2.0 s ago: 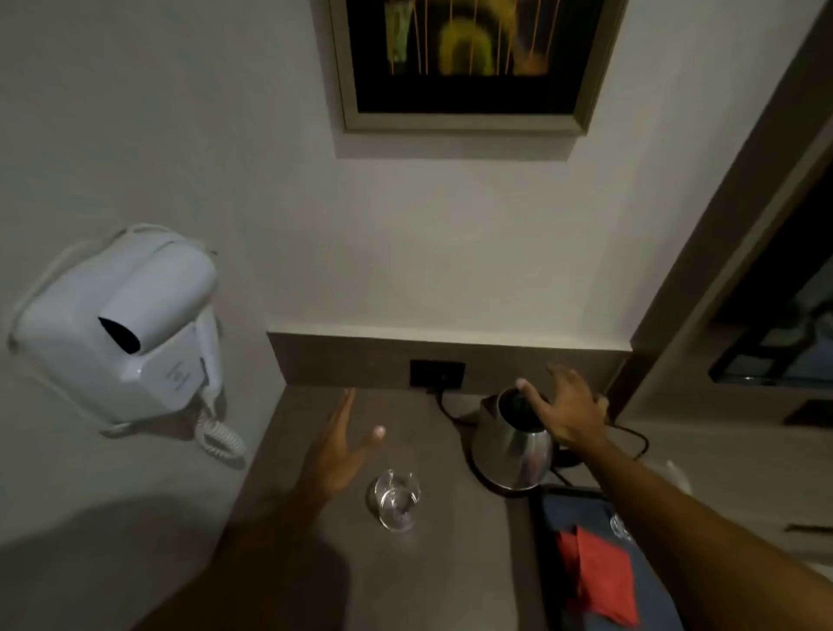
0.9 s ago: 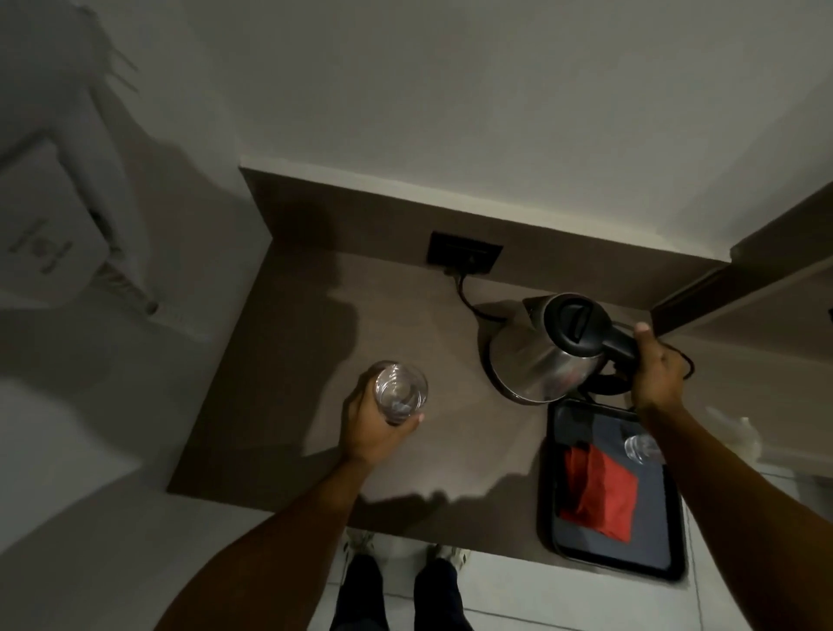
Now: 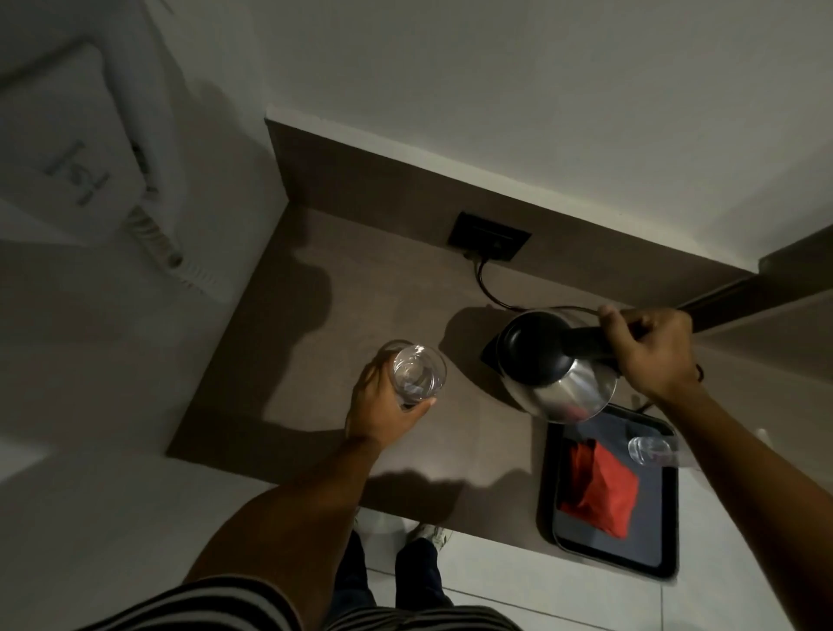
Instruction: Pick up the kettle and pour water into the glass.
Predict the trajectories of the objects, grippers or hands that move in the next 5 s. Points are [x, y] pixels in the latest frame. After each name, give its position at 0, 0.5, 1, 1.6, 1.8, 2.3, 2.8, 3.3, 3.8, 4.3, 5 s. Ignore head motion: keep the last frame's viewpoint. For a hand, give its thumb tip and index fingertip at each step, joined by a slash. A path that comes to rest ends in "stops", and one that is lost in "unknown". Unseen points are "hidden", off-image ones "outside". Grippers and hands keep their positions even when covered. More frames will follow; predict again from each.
steel electric kettle: [554, 364] [541, 370] [532, 367] [533, 364] [532, 364] [537, 365] [529, 364] [522, 360] [522, 357] [525, 357] [530, 357]
right hand: [608, 300]/[598, 332] [566, 309]/[585, 355] [541, 309]/[569, 349] [532, 308]/[564, 346] [531, 308]/[561, 347] [534, 311]/[563, 344] [528, 311]/[560, 344] [514, 305]/[546, 336] [503, 296]/[544, 331] [497, 287]/[543, 319] [487, 280]/[539, 313]

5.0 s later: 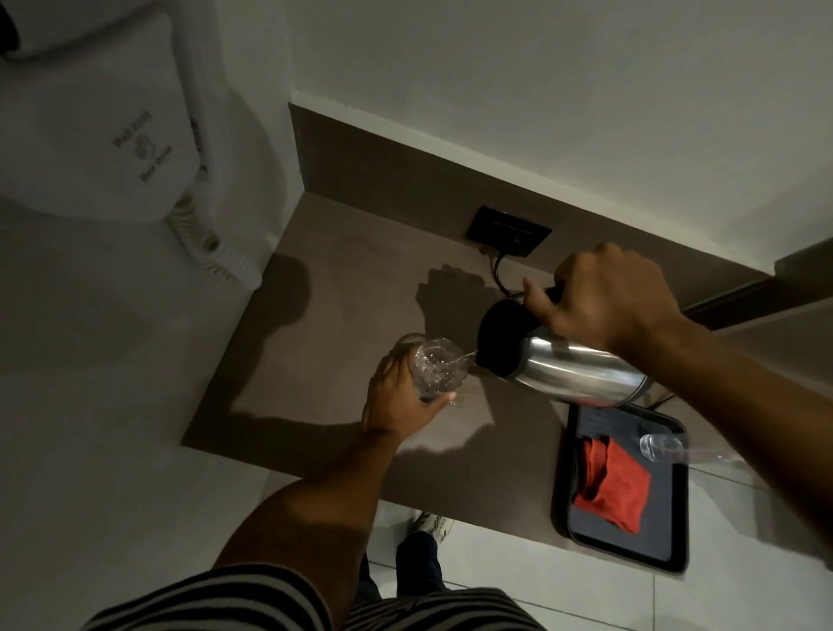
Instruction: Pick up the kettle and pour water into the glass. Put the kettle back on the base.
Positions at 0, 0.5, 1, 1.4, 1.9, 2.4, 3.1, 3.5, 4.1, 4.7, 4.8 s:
steel electric kettle: [558, 353] [558, 355] [560, 356] [558, 357] [550, 356] [540, 358] [545, 346] [599, 324] [598, 344] stops
right hand: [526, 274]/[574, 308] [518, 272]/[568, 306] [513, 269]/[561, 303] [509, 269]/[562, 303] [495, 273]/[551, 303] [499, 279]/[549, 310] [618, 291]/[611, 338] [696, 311]/[667, 342] [686, 353]/[671, 378] [692, 345]/[662, 366] [691, 345]/[665, 365]

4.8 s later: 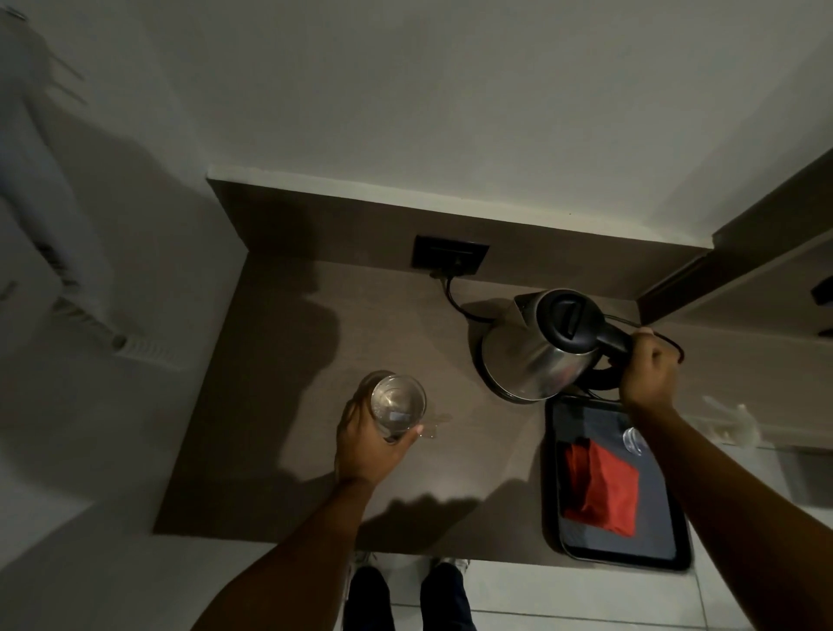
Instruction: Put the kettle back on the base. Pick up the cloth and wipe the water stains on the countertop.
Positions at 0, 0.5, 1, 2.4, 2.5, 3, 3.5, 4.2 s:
clear drinking glass: [397, 405] [387, 401] [313, 366] [284, 334] stops
red cloth: [601, 487] [601, 487] [601, 487] [601, 487] [601, 487] [594, 469] [459, 409] [418, 456]
left hand: [421, 429]/[375, 392] [413, 425]/[373, 381] [344, 386]/[304, 358] [320, 387]/[272, 352] [324, 398]/[276, 364] [346, 451]/[298, 396] [312, 475]/[284, 413] [308, 465]/[280, 413]
right hand: [639, 336]/[621, 360] [646, 327]/[621, 359] [644, 327]/[629, 369] [589, 472]/[635, 438] [585, 487]/[625, 448] [593, 502]/[608, 461] [461, 430]/[468, 396] [415, 481]/[412, 436]

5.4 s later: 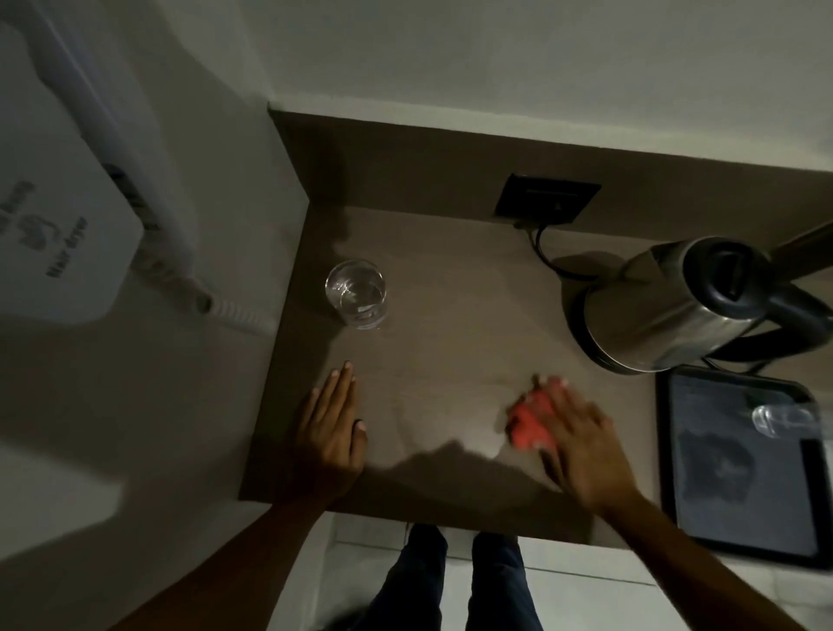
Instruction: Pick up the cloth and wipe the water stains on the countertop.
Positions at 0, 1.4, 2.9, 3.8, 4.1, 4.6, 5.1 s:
red cloth: [539, 416] [401, 402] [446, 463] [462, 374] [507, 472] [401, 433] [474, 348]
right hand: [535, 443]/[528, 397] [385, 430]/[377, 389] [441, 488]/[425, 442] [442, 391]/[448, 353] [511, 496]/[487, 449] [382, 468]/[373, 422] [452, 364]/[461, 328]

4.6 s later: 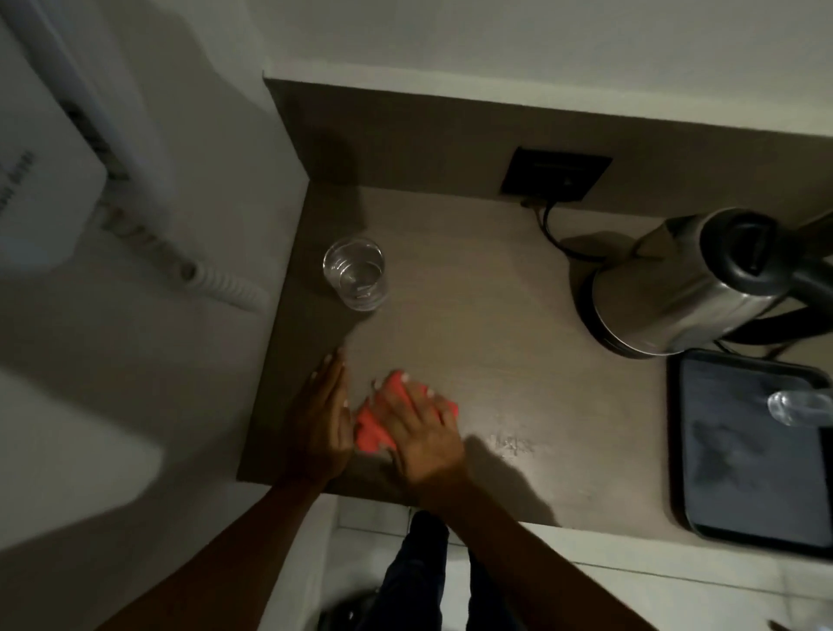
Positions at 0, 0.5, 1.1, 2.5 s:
clear drinking glass: [357, 273] [357, 273] [357, 273] [370, 284]
red cloth: [401, 415] [477, 328] [599, 429] [733, 444]
left hand: [343, 398]/[342, 366] [349, 401]/[345, 363] [358, 403]/[345, 373] [407, 307]/[357, 272]
right hand: [382, 450]/[373, 404] [454, 346]/[464, 308] [600, 478]/[599, 415] [734, 459]/[744, 423]

